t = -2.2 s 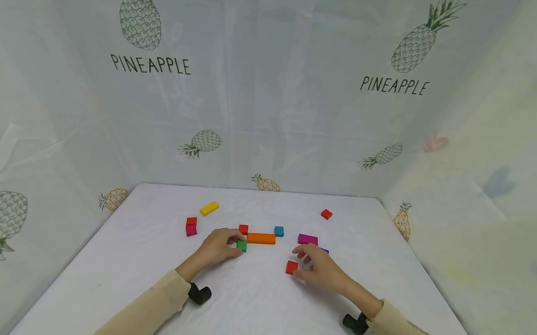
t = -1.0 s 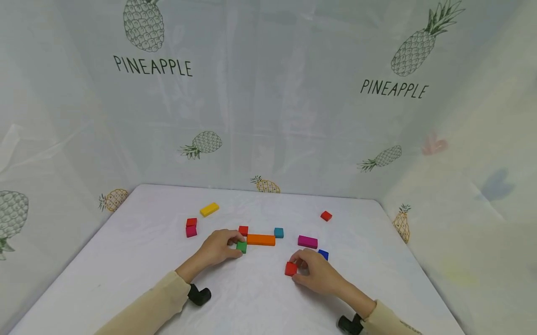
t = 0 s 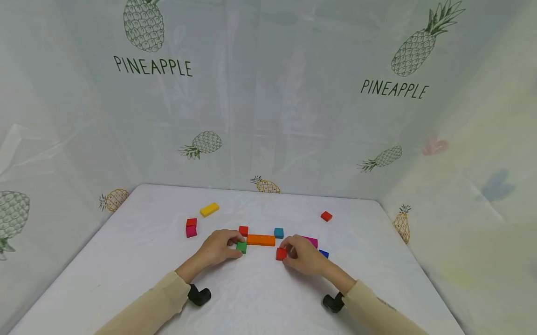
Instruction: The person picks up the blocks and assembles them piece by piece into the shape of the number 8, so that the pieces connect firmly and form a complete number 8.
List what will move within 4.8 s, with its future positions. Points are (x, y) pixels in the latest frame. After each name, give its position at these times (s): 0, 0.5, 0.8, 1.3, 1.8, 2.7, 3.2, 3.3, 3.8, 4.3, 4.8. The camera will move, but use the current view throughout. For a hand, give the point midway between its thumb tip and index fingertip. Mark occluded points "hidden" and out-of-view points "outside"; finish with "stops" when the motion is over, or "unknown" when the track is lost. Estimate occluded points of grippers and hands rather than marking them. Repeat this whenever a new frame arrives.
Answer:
right hand: (283, 258) (281, 255) (281, 254) (281, 254) (280, 254) (280, 253) (280, 254) (280, 254) (287, 245) (307, 227) (322, 216)

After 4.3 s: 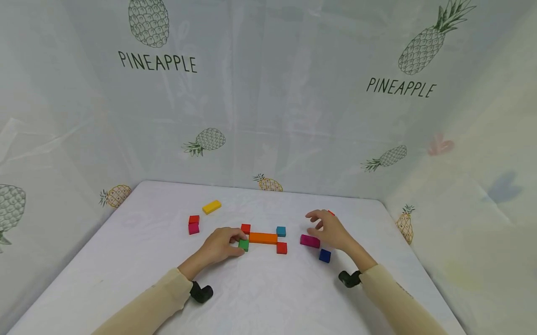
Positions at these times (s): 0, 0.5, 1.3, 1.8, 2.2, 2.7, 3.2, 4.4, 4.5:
red cube block: (331, 213) (331, 213) (329, 214) (329, 214) (329, 215) (328, 213) (320, 216) (295, 247) (293, 250)
right hand: (310, 226) (325, 215) (332, 217) (332, 219) (333, 218) (331, 217) (322, 219) (294, 253) (292, 256)

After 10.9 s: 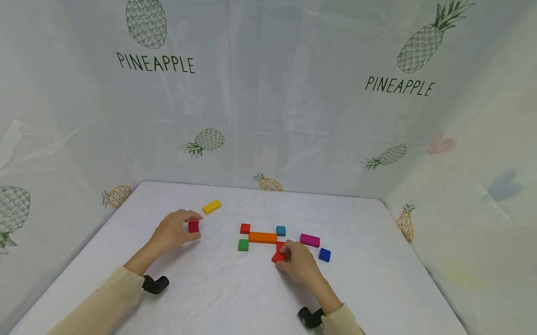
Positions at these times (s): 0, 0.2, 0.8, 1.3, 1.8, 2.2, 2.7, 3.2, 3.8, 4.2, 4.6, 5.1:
pink cube block: (194, 228) (194, 228) (194, 228) (194, 228) (195, 230) (198, 230) (200, 234) (207, 242) (222, 249) (234, 254) (242, 258) (245, 256)
left hand: (199, 230) (193, 231) (191, 235) (191, 234) (192, 236) (194, 236) (197, 239) (206, 247) (222, 255) (235, 261) (243, 264) (245, 264)

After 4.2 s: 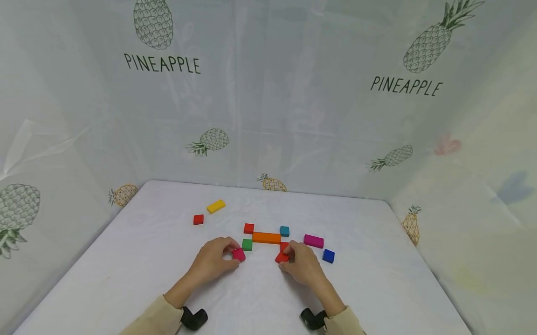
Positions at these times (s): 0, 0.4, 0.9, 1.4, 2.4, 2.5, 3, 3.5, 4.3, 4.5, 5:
pink cube block: (238, 254) (246, 257) (249, 256) stops

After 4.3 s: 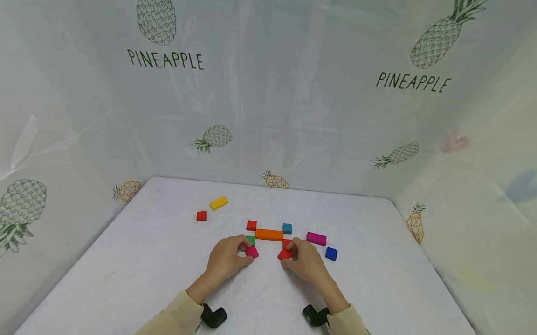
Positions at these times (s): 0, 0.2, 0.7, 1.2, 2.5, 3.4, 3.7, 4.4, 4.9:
magenta rectangular block: (316, 238) (316, 238) (316, 238) (316, 238) (316, 238) (313, 235) (308, 235) (291, 243) (277, 252)
right hand: (285, 261) (285, 261) (285, 261) (295, 255) (315, 242) (312, 239) (306, 239) (289, 248) (275, 257)

